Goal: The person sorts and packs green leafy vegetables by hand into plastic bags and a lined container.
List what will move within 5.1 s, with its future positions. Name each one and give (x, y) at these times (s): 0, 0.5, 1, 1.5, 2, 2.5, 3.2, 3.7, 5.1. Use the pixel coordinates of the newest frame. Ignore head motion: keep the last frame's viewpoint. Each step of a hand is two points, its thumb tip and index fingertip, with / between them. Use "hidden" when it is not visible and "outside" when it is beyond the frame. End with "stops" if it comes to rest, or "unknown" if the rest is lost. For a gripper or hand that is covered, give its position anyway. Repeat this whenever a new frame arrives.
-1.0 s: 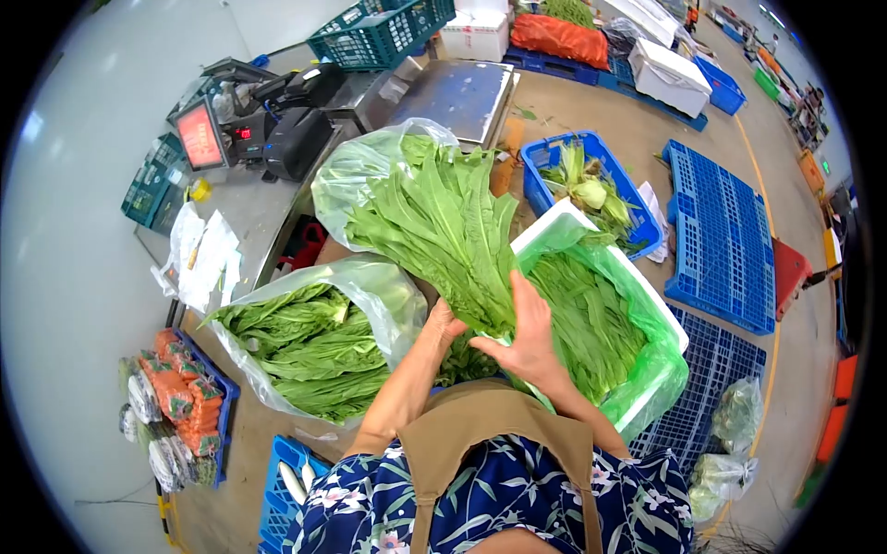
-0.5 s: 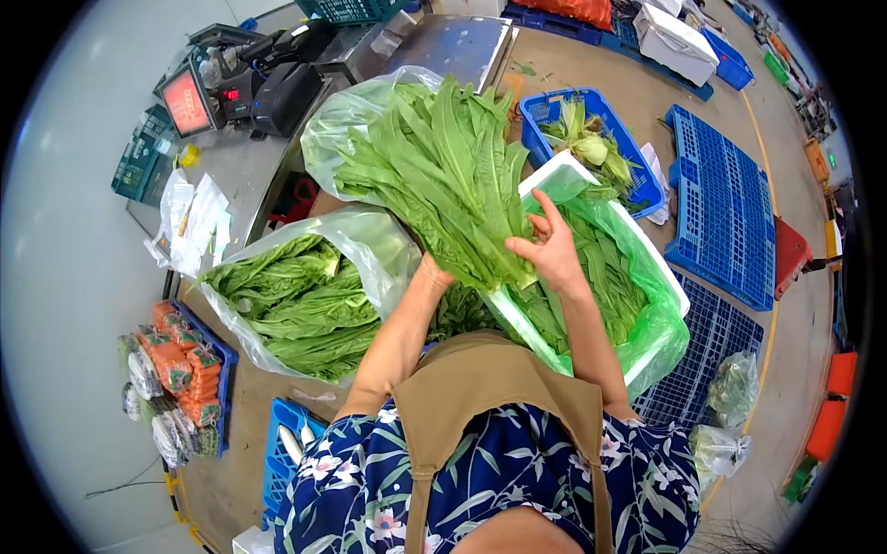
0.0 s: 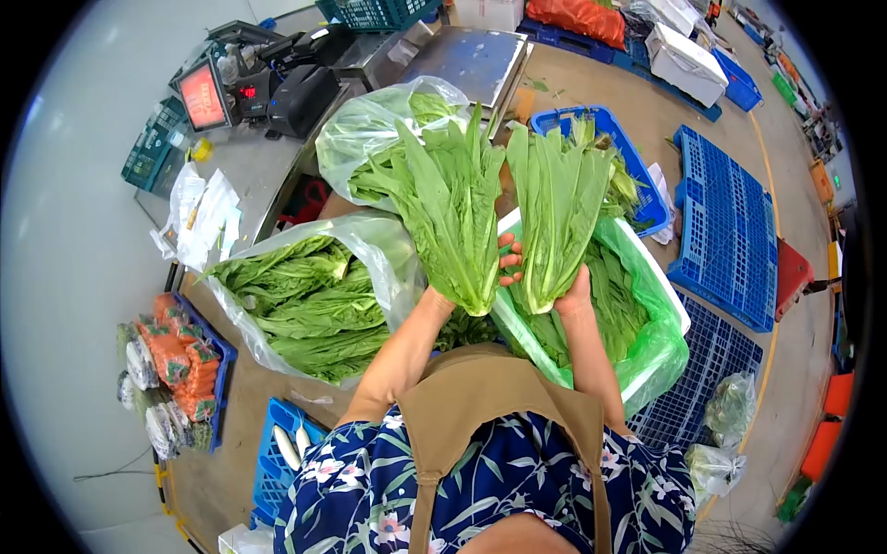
bunch of long green lettuce: (478, 215) (527, 213) (555, 218) (529, 246) (523, 274) (537, 272) (520, 262) (523, 259) (238, 317)
left hand: (467, 231)/(506, 235) (501, 240)/(499, 222) (528, 275)/(514, 246) (473, 224)/(471, 208) (407, 187)/(411, 181) (439, 244)/(436, 235) (485, 242)/(476, 218) (487, 237)/(483, 228) (211, 322)/(212, 319)
right hand: (569, 245)/(533, 233) (557, 280)/(545, 226) (542, 288)/(537, 256) (551, 306)/(508, 276) (565, 327)/(523, 304) (577, 331)/(525, 305) (554, 322)/(516, 281) (553, 317)/(514, 283) (318, 309)/(276, 284)

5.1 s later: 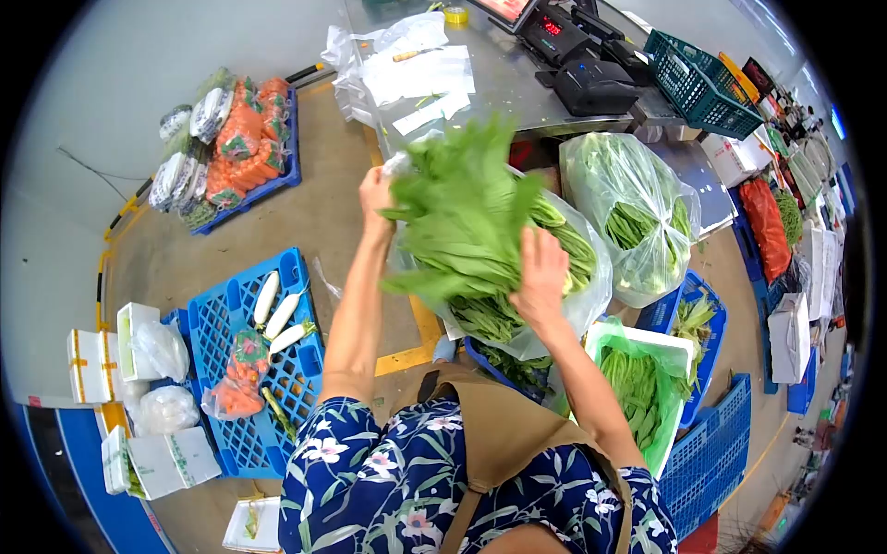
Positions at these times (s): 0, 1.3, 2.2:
bunch of long green lettuce: (464, 215) (482, 235) (556, 267)
left hand: (394, 171)/(394, 169) (426, 212)/(420, 204) (619, 358)/(622, 348)
right hand: (520, 278)/(526, 229) (455, 269)/(462, 229) (632, 411)/(635, 407)

